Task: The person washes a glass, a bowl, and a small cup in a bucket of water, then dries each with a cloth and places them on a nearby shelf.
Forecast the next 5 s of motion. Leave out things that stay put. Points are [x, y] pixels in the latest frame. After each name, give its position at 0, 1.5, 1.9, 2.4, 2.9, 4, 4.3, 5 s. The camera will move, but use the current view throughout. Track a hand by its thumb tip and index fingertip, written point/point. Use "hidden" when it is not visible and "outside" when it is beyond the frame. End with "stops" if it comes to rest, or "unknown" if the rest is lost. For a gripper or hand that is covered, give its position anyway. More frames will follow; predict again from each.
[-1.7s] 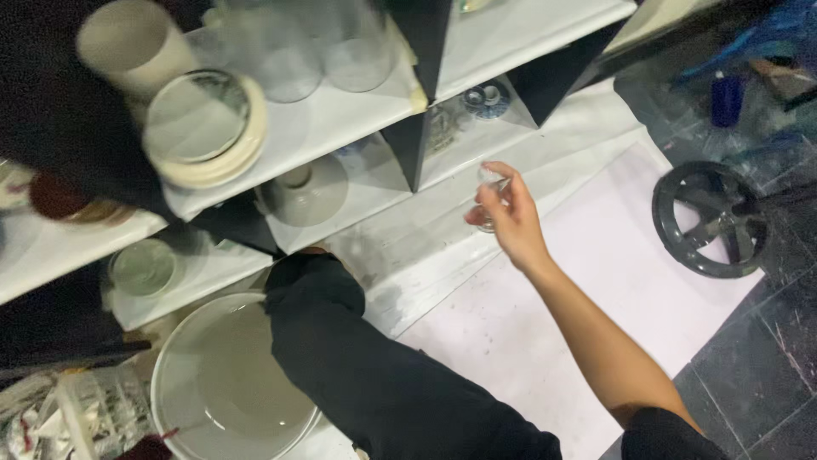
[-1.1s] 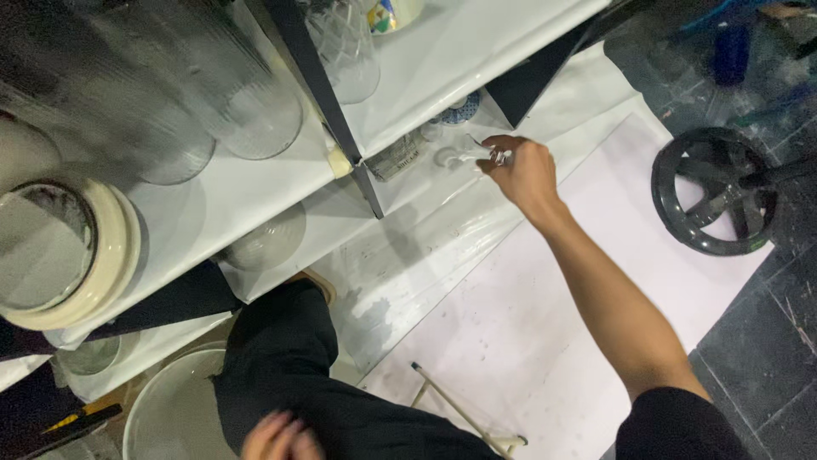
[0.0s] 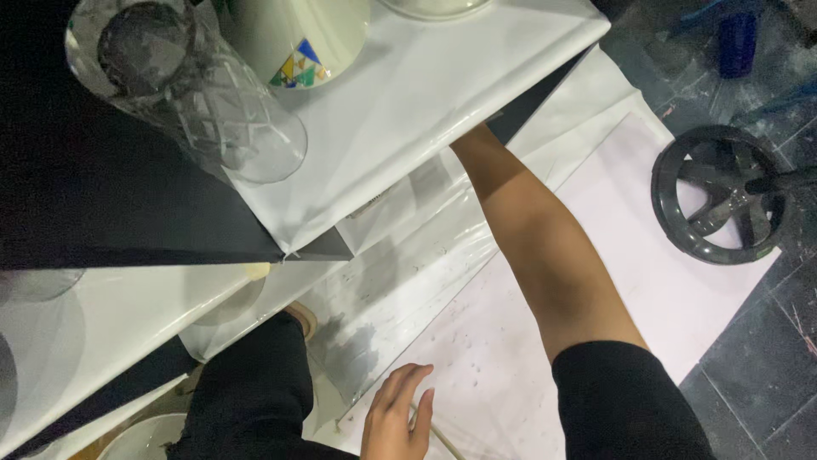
left hand: [428, 393]/[427, 368] outside outside outside outside outside outside outside/[253, 452]
right hand: [409, 84]/[410, 73] outside outside outside outside outside outside outside

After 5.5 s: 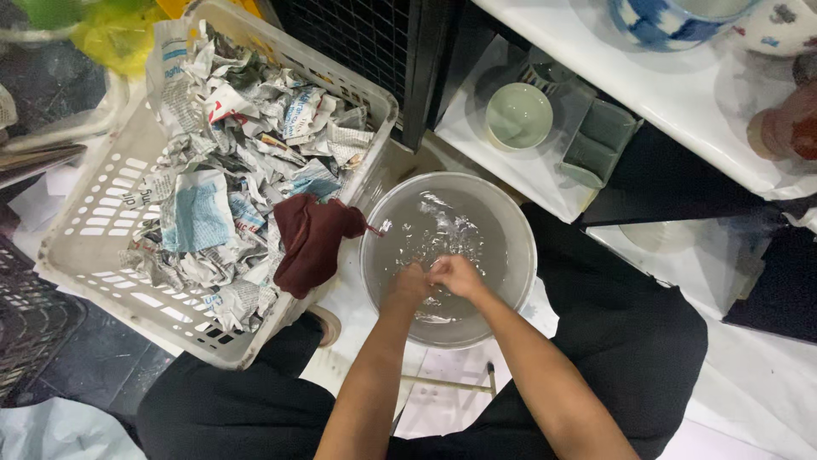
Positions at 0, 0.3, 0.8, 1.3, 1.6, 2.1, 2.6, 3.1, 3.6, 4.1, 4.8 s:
clear glass tumbler: [429, 277] [426, 280] [429, 281] [424, 282] [424, 278] [433, 257] [424, 269] stops
left hand: [430, 289]/[417, 274] [431, 298]/[420, 283] [430, 295]/[422, 280] [430, 312]/[418, 299] [438, 292]/[419, 279] [440, 255]/[429, 261] [408, 241]/[419, 250] [410, 238]/[417, 251] [416, 243]/[427, 260] [414, 251]/[419, 253] [420, 249]/[417, 256]
right hand: [427, 279]/[429, 278] [429, 282]/[438, 279] [424, 281]/[425, 275] [426, 286]/[433, 284] [421, 276]/[422, 280] [437, 237]/[440, 247] [421, 260]/[413, 258] [422, 244]/[429, 259] [424, 248]/[424, 265] [422, 271]/[413, 261] [424, 264]/[429, 261]

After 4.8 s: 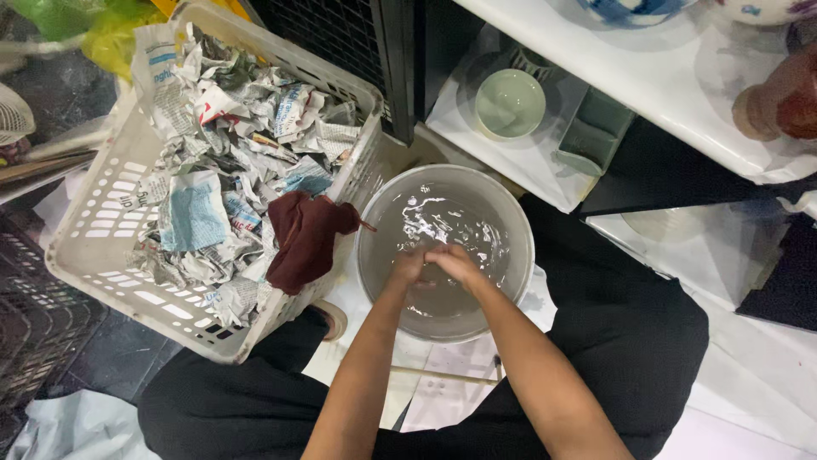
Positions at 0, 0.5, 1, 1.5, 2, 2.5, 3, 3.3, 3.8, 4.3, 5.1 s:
clear glass tumbler: [428, 262] [432, 252] [435, 244] [444, 246] [449, 253] [445, 256] [444, 251] [439, 247] [449, 262] [430, 251] [389, 244]
maroon cloth: [308, 238] [308, 238] [308, 238] [308, 238] [308, 238] [308, 238] [308, 238] [308, 238] [282, 236] [255, 220] [331, 226]
left hand: [422, 242]/[419, 249] [441, 259]/[419, 233] [434, 265]/[419, 234] [417, 296]/[420, 268] [411, 327]/[415, 304] [398, 300]/[413, 287] [368, 265]/[374, 251] [270, 240]/[246, 248] [223, 193]/[242, 197] [223, 212]/[209, 173] [333, 262]/[326, 221]
right hand: [426, 256]/[431, 254] [439, 233]/[444, 239] [424, 258]/[442, 225] [440, 273]/[463, 225] [449, 282]/[448, 222] [440, 281]/[444, 234] [427, 265]/[444, 240] [422, 261]/[442, 244] [432, 263]/[458, 247] [414, 260]/[436, 257] [390, 268]/[392, 201]

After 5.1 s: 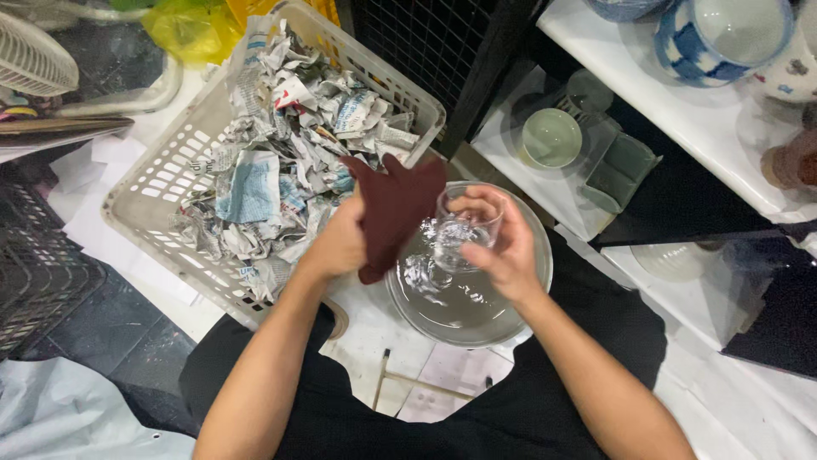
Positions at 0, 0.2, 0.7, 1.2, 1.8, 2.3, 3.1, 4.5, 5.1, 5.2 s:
clear glass tumbler: [465, 227] [444, 230] [430, 225] [413, 217] [424, 212] [427, 220] [435, 222] [422, 220] [421, 224] [421, 230]
maroon cloth: [394, 208] [407, 222] [414, 238] [425, 234] [426, 227] [425, 224] [433, 233] [415, 234] [426, 221] [418, 233]
left hand: [396, 240]/[396, 202] [415, 246]/[413, 202] [390, 204]/[426, 199] [377, 199]/[419, 197] [391, 195]/[427, 194] [401, 200]/[429, 185] [404, 222]/[427, 210] [391, 195]/[424, 188] [396, 191]/[426, 185] [405, 190]/[436, 186]
right hand: [463, 248]/[472, 190] [437, 248]/[448, 189] [479, 195]/[440, 180] [460, 208]/[450, 196] [455, 225]/[473, 203] [433, 229]/[446, 191] [442, 233]/[455, 201] [455, 221]/[466, 200] [465, 253]/[468, 193] [433, 269]/[442, 216]

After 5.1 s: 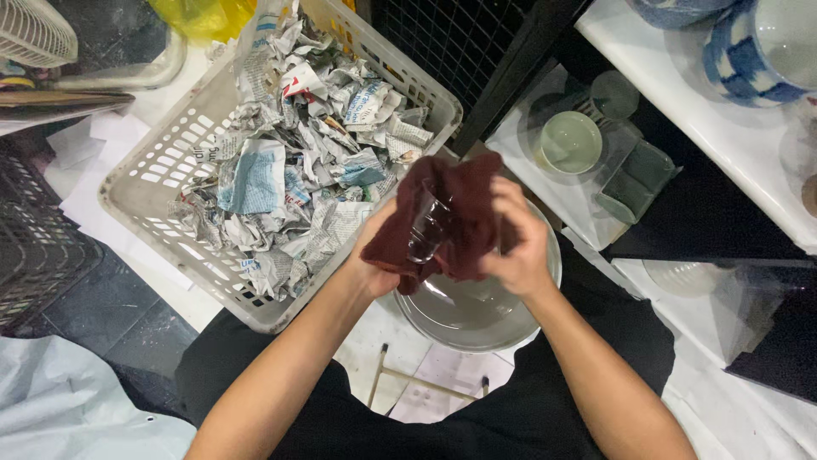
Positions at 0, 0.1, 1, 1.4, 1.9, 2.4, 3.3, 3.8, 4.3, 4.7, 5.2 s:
clear glass tumbler: [431, 226] [431, 231] [449, 231] [433, 236] [474, 207] [466, 208] [445, 219] [444, 216] [448, 219] [446, 227] [441, 220]
maroon cloth: [437, 222] [427, 234] [435, 231] [432, 241] [439, 229] [442, 227] [436, 224] [429, 216] [427, 227] [432, 230] [437, 220]
left hand: [406, 189]/[438, 184] [416, 189]/[448, 186] [418, 213]/[415, 194] [422, 198]/[445, 200] [379, 199]/[407, 203] [419, 232]/[424, 170] [431, 237]/[417, 186] [408, 222]/[410, 202] [413, 228]/[417, 198] [399, 201]/[431, 203] [433, 251]/[413, 193]
right hand: [478, 259]/[483, 196] [441, 273]/[453, 218] [446, 242]/[438, 240] [445, 276]/[442, 259] [482, 248]/[478, 235] [482, 247]/[474, 238] [453, 257]/[449, 243] [452, 245]/[450, 225] [447, 259]/[445, 258] [449, 268]/[442, 258] [454, 253]/[451, 257]

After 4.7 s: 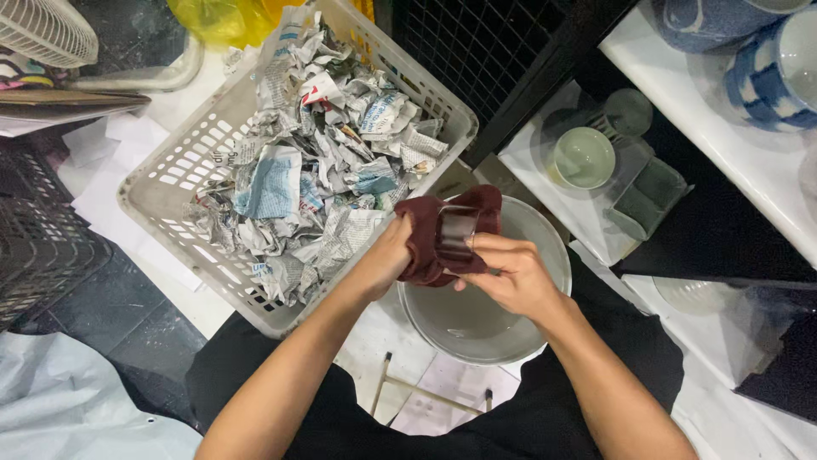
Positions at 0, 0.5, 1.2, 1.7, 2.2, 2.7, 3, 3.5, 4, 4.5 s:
clear glass tumbler: [457, 234] [452, 227] [436, 211] [447, 230] [449, 248] [465, 249] [468, 239] [462, 236] stops
maroon cloth: [443, 236] [448, 227] [454, 214] [448, 244] [447, 245] [452, 254] [458, 251] [454, 229] [459, 258] [454, 228]
left hand: [410, 207]/[441, 210] [443, 258]/[426, 200] [392, 207]/[406, 187] [378, 202]/[423, 182] [435, 262]/[430, 201] [453, 270]/[442, 224] [430, 227]/[447, 206] [438, 248]/[439, 210] [418, 206]/[450, 213] [440, 254]/[439, 208]
right hand: [460, 275]/[453, 265] [464, 260]/[461, 264] [489, 253]/[504, 208] [475, 286]/[482, 254] [474, 288]/[476, 275] [459, 289]/[456, 293] [474, 281]/[466, 270] [464, 277]/[455, 269] [473, 278]/[464, 262] [460, 274]/[452, 267]

